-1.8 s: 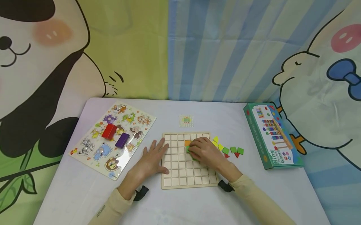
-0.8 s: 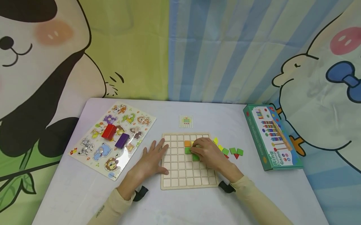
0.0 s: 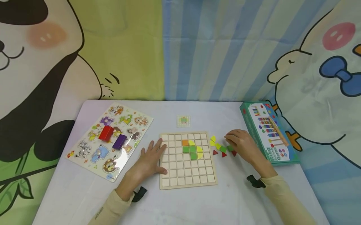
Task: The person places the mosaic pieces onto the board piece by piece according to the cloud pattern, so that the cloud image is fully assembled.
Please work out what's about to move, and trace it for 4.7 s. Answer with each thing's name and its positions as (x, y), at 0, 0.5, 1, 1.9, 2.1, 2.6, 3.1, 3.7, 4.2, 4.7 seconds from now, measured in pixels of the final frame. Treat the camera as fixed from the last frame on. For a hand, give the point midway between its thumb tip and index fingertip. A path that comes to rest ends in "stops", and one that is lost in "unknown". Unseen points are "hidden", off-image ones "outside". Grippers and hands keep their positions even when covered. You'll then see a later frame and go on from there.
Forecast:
green square tile: (230, 148) (230, 148) (232, 149) (211, 147) (198, 150) (187, 157) stops
right hand: (225, 141) (230, 149) (229, 151) (209, 149) (198, 152) (186, 159) (185, 161) (186, 160) (200, 149) (217, 143)

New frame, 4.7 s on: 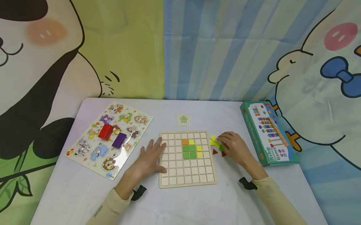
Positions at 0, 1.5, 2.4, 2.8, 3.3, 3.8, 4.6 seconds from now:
yellow trapezoid tile: (218, 145) (217, 146) (218, 148) (214, 141) (189, 135) (178, 142) (178, 143)
right hand: (217, 143) (216, 149) (218, 150) (214, 144) (188, 140) (177, 143) (177, 145)

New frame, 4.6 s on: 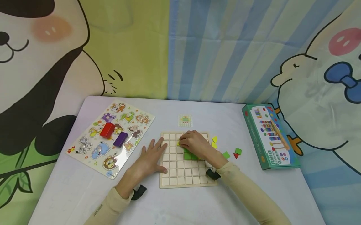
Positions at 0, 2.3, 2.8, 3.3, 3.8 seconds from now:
green square tile: (238, 151) (238, 151) (236, 148) (207, 139) (182, 148)
right hand: (178, 145) (238, 153) (236, 149) (207, 142) (181, 149)

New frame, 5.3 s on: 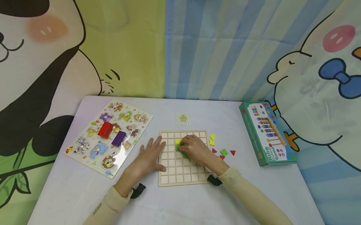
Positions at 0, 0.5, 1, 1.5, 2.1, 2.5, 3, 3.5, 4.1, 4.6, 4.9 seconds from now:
green square tile: (224, 152) (224, 152) (224, 152) (224, 152) (223, 151) (213, 146) (183, 150) (178, 154) stops
right hand: (177, 151) (193, 145) (217, 144) (224, 154) (224, 155) (212, 149) (183, 152) (178, 158) (178, 159) (178, 159) (184, 153)

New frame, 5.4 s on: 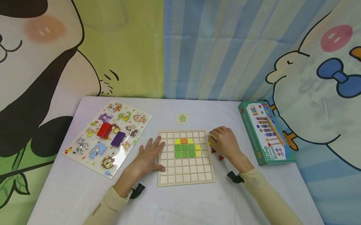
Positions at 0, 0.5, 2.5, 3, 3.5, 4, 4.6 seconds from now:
yellow trapezoid tile: (210, 142) (213, 141) (205, 136) (176, 145) (170, 149) stops
right hand: (208, 137) (210, 140) (202, 139) (175, 146) (169, 151) stops

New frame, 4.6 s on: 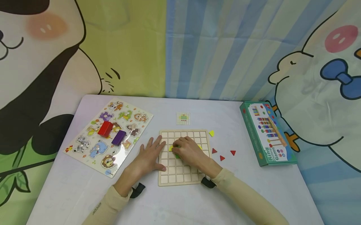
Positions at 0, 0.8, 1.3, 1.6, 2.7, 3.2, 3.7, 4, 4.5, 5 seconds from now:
yellow trapezoid tile: (212, 133) hidden hidden (211, 133) (215, 135) (217, 136) (210, 134) (199, 135) (181, 145) (173, 153)
right hand: (171, 152) (193, 132) (211, 132) (209, 133) (213, 136) (216, 138) (210, 136) (198, 139) (180, 148) (171, 155)

